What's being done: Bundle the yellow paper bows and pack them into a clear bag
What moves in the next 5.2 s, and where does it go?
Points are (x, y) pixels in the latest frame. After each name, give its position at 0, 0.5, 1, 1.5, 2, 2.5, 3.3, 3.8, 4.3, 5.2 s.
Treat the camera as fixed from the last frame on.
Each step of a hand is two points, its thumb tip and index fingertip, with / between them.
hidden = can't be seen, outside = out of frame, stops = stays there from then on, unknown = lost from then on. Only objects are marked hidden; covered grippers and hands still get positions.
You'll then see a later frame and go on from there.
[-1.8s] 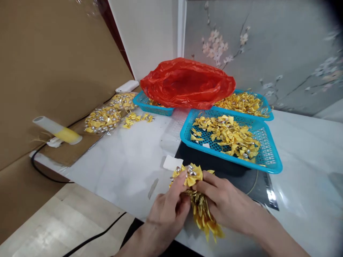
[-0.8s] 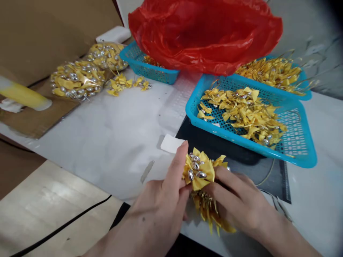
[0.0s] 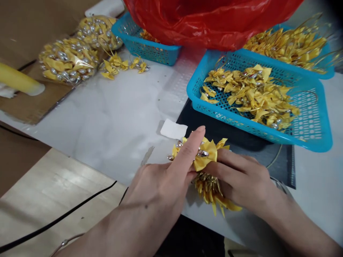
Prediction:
bunch of yellow bows with gold loops: (206, 173) (207, 171) (208, 172) (206, 169) (207, 171) (205, 172) (209, 170) (208, 168) (206, 170) (200, 165)
left hand: (190, 172)/(203, 128) (185, 176)/(199, 137) (185, 178)/(199, 141) (186, 171)/(210, 137) (190, 166)/(208, 132) (178, 179)/(196, 146) unknown
right hand: (210, 170)/(202, 171) (210, 174)/(207, 180) (212, 173)/(211, 182) (213, 166)/(204, 174) (211, 167)/(198, 169) (207, 171)/(210, 185) (212, 169)/(206, 177) (214, 165)/(205, 175) (218, 164)/(199, 167) (225, 165)/(205, 163)

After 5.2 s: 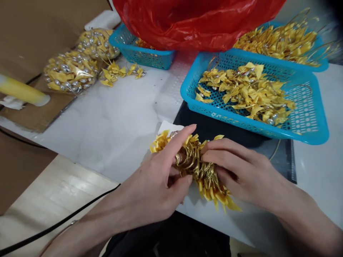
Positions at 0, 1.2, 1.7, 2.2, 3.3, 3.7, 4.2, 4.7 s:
bunch of yellow bows with gold loops: (196, 164) (195, 164) (195, 161) (192, 161) (193, 164) (189, 166) (188, 166) (186, 167)
thin white twist tie: hidden hidden hidden (189, 160) (179, 163) (185, 165) hidden hidden
left hand: (189, 176)/(192, 129) (191, 168)/(199, 133) (190, 166)/(195, 130) (187, 158)/(190, 130) (175, 156)/(181, 141) (179, 159)/(185, 143) (182, 159)/(185, 144) (166, 158)/(175, 137)
right hand: (221, 163)/(201, 162) (219, 164)/(202, 168) (216, 165)/(201, 165) (218, 164)/(199, 158) (223, 168)/(206, 163) (199, 162)/(188, 172) (190, 159)/(193, 173) (195, 152)/(191, 164)

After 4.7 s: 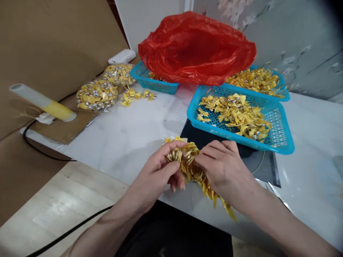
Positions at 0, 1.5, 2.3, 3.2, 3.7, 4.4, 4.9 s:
bunch of yellow bows with gold loops: (196, 170) (193, 173) (193, 173) (195, 176) (197, 177) (199, 177) (201, 181)
left hand: (182, 163)/(187, 147) (174, 157)/(181, 140) (171, 161)/(188, 144) (174, 163)/(188, 143) (174, 164)/(186, 144) (171, 166)/(176, 132) (174, 162)/(177, 136)
right hand: (202, 159)/(199, 169) (191, 159)/(188, 170) (184, 166)/(183, 170) (193, 153)/(186, 159) (194, 154)/(187, 160) (188, 161)/(170, 165) (192, 153)/(179, 161)

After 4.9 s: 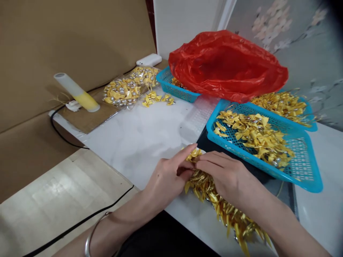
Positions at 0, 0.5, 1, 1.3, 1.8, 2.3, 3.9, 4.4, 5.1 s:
bunch of yellow bows with gold loops: (217, 198) (217, 200) (218, 200) (216, 196) (209, 192) (212, 195) (227, 182) (231, 182) (229, 188)
left hand: (188, 171)/(196, 145) (186, 167)/(198, 152) (187, 172)/(201, 161) (189, 175)/(200, 159) (189, 176)/(197, 173) (193, 174)/(200, 178) (187, 148)/(186, 147) (187, 145)/(186, 146) (184, 153)/(183, 156)
right hand: (210, 167)/(194, 172) (213, 169)/(194, 170) (214, 171)/(200, 176) (218, 172)/(199, 175) (209, 175)/(206, 184) (206, 175)/(207, 186) (322, 207)/(301, 196) (295, 233)/(279, 232) (297, 232)/(282, 226)

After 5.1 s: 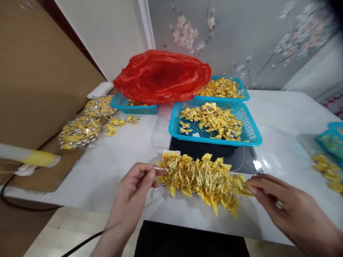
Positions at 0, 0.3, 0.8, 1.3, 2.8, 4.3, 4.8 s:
bunch of yellow bows with gold loops: (200, 180) (199, 178) (200, 180) (202, 191) (218, 200) (209, 193) (206, 186)
thin white twist tie: (161, 169) (163, 166) (159, 166) (215, 184) (210, 160) hidden (188, 181)
left hand: (156, 169)/(157, 172) (161, 167)/(160, 171) (153, 163)/(154, 168) (148, 173)/(151, 177) (208, 171)/(207, 187) (189, 181)/(208, 187) (184, 183)/(196, 186)
right hand: (255, 188)/(248, 188) (250, 188)/(246, 190) (265, 189)/(260, 187) (279, 179)/(272, 188) (221, 154)/(216, 161) (208, 170)/(194, 172) (220, 174)/(216, 186)

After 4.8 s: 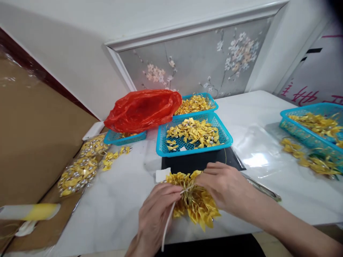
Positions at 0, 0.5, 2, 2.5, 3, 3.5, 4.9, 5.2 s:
bunch of yellow bows with gold loops: (193, 197) (193, 202) (191, 206) (192, 204) (187, 204) (187, 202) stops
thin white twist tie: (178, 196) (170, 194) hidden (189, 195) (184, 195) (184, 202) stops
left hand: (175, 199)/(183, 198) (176, 189)/(179, 196) (184, 209)/(190, 218) (188, 197)/(193, 204) (180, 198)/(189, 201) (179, 199)/(190, 198) (176, 191)/(185, 183) (177, 195)/(188, 195)
right hand: (205, 183)/(203, 194) (193, 172)/(194, 186) (187, 186)/(193, 195) (189, 174)/(191, 186) (187, 187)/(187, 198) (195, 216)/(188, 209) (189, 195)/(183, 197) (189, 198)/(185, 200)

